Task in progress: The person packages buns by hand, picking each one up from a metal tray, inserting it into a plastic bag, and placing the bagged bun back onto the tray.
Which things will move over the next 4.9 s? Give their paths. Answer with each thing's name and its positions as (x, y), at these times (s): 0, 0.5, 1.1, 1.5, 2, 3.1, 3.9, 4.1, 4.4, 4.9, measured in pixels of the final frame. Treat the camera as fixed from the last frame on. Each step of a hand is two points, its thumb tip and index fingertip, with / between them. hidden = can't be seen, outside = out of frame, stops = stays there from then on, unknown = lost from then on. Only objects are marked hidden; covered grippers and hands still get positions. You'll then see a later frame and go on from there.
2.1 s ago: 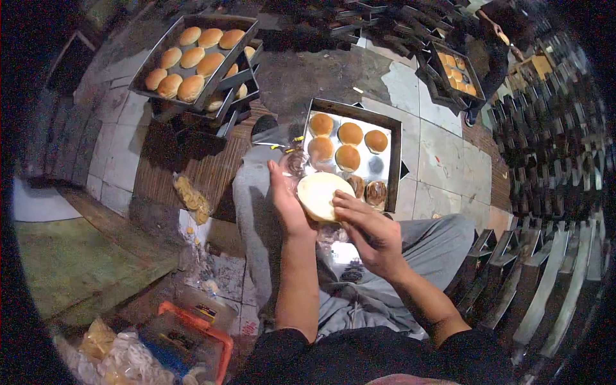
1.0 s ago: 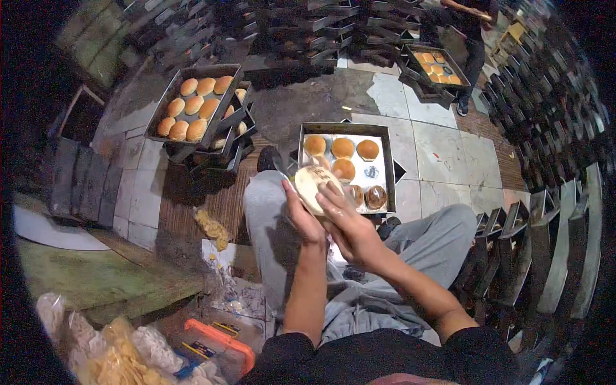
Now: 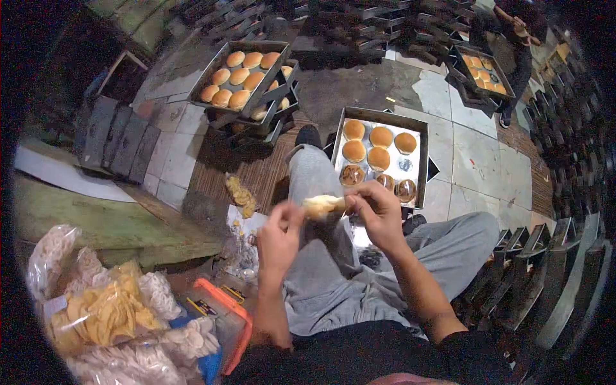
round golden bun: (323, 206) (331, 188) (317, 187) (332, 204) (409, 168) stops
clear printed plastic bag: (325, 206) (331, 187) (319, 187) (333, 204) (409, 168) stops
round golden bun: (405, 142) (405, 142) (405, 142) (405, 142) (405, 142) (405, 142) (402, 141) (408, 152) (391, 173) (330, 167)
clear printed plastic bag: hidden hidden hidden hidden (378, 230) (400, 184) (307, 134) (316, 132) (322, 148) (320, 159)
left hand: (303, 210)/(305, 215) (303, 183)/(299, 185) (283, 174)/(278, 183) (335, 215)/(328, 200) (366, 203)/(365, 193) (394, 219)/(408, 200) (306, 128)/(309, 132) (304, 129)/(317, 123) (306, 139)/(318, 134) (306, 164)/(328, 153)
right hand: (348, 202)/(347, 197) (354, 166)/(352, 169) (341, 164)/(342, 173) (358, 188)/(347, 193) (410, 184)/(413, 190) (388, 232)/(395, 196) (399, 135)/(404, 131) (409, 150)/(412, 150) (411, 178)/(391, 162) (343, 204)/(332, 177)

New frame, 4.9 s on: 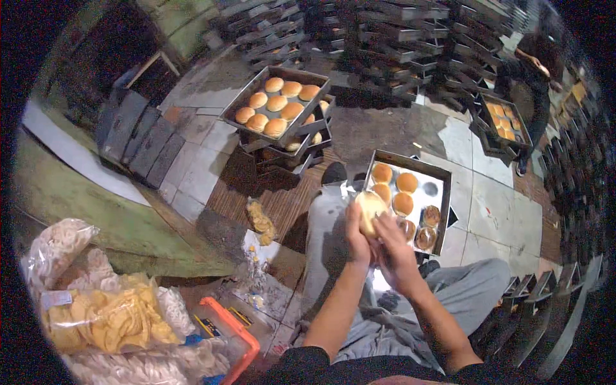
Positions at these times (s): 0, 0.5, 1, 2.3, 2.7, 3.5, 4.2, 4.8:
round golden bun: (370, 212) (373, 204) (371, 198) (357, 240) (360, 245) (404, 228) (434, 195) (434, 195)
clear printed plastic bag: (360, 202) (371, 207) (370, 201) (357, 240) (362, 240) (404, 228) (434, 195) (434, 195)
clear printed plastic bag: hidden hidden hidden hidden hidden hidden (401, 275) (416, 284)
left hand: (347, 206)/(368, 197) (353, 200)/(373, 194) (356, 208)/(375, 195) (333, 232)/(331, 229) (341, 210)/(333, 214) (392, 235)/(386, 221) (394, 283)/(389, 276) (404, 258)/(404, 255)
right hand: (380, 249)/(375, 223) (363, 270)/(360, 263) (395, 284)/(394, 278) (381, 236)/(381, 229) (382, 205)/(381, 208) (420, 208)/(412, 211) (394, 295)/(395, 283) (435, 279)/(439, 266)

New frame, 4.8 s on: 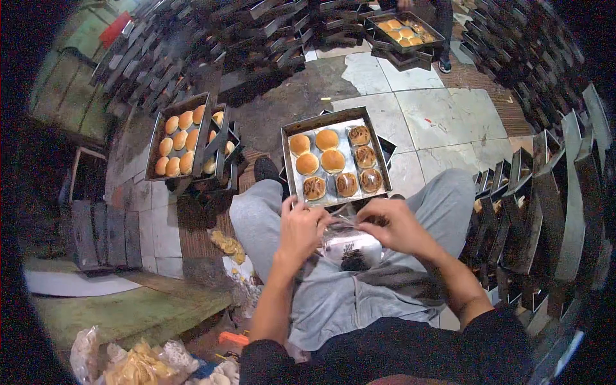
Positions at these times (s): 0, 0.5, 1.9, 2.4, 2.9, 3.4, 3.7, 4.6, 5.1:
round golden bun: (332, 161) (332, 161) (296, 199) (297, 179) (295, 179) (296, 241) (339, 271) (284, 238) (292, 238)
clear printed plastic bag: (348, 243) (320, 185) (270, 168) (298, 178) (296, 184) (301, 242) (332, 257) (285, 237) (293, 237)
left hand: (328, 222)/(326, 218) (311, 191)/(311, 177) (246, 181)/(266, 165) (261, 191)/(279, 174) (252, 195)/(273, 172) (259, 248)/(271, 244) (275, 253)/(266, 243) (262, 251)/(258, 245) (262, 256)/(257, 257)
right hand: (362, 231)/(358, 216) (314, 230)/(307, 184) (306, 225)/(289, 205) (291, 215)/(280, 198) (287, 236)/(292, 227) (293, 228)/(288, 220) (302, 217)/(294, 221) (291, 236)/(285, 224) (306, 228)/(302, 226)

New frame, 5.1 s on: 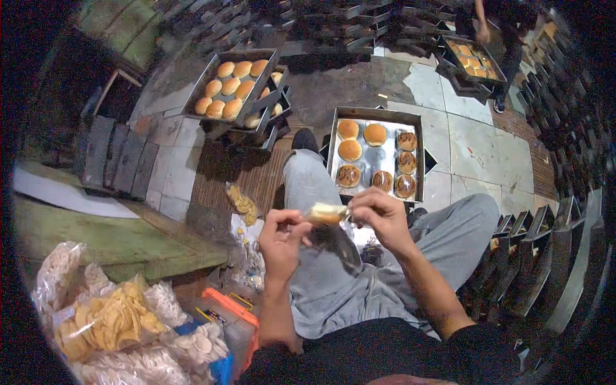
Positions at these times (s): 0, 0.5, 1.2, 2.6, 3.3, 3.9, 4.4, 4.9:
round golden bun: (325, 214) (323, 198) (329, 204) (376, 157) stops
clear printed plastic bag: (325, 214) (323, 198) (330, 199) (376, 157) stops
clear printed plastic bag: hidden hidden hidden (384, 235) (386, 240) (398, 188) (279, 139) (293, 131)
left hand: (303, 220)/(297, 220) (290, 204)/(285, 210) (279, 166)/(269, 173) (364, 226)/(360, 223) (371, 221)/(370, 215) (384, 223)/(398, 200) (272, 133)/(278, 133) (284, 132)/(295, 125)
right hand: (357, 206)/(353, 203) (345, 189)/(343, 191) (324, 147)/(325, 150) (370, 244)/(371, 237) (407, 238)/(407, 222) (369, 234)/(375, 197) (358, 148)/(359, 141) (381, 145)/(382, 144)

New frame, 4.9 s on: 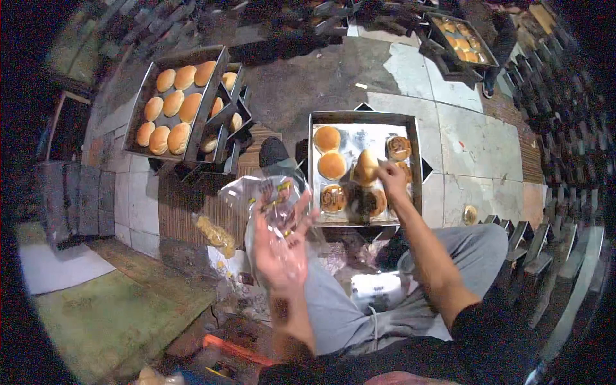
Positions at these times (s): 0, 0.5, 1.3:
round golden bun: (366, 167) (335, 187) (328, 163)
clear printed plastic bag: (269, 207) (262, 264) (252, 178)
left hand: (256, 218)/(269, 190) (241, 271)/(257, 242) (233, 181)/(253, 157)
right hand: (377, 168)/(376, 164) (362, 207)/(356, 205) (324, 171)/(341, 167)

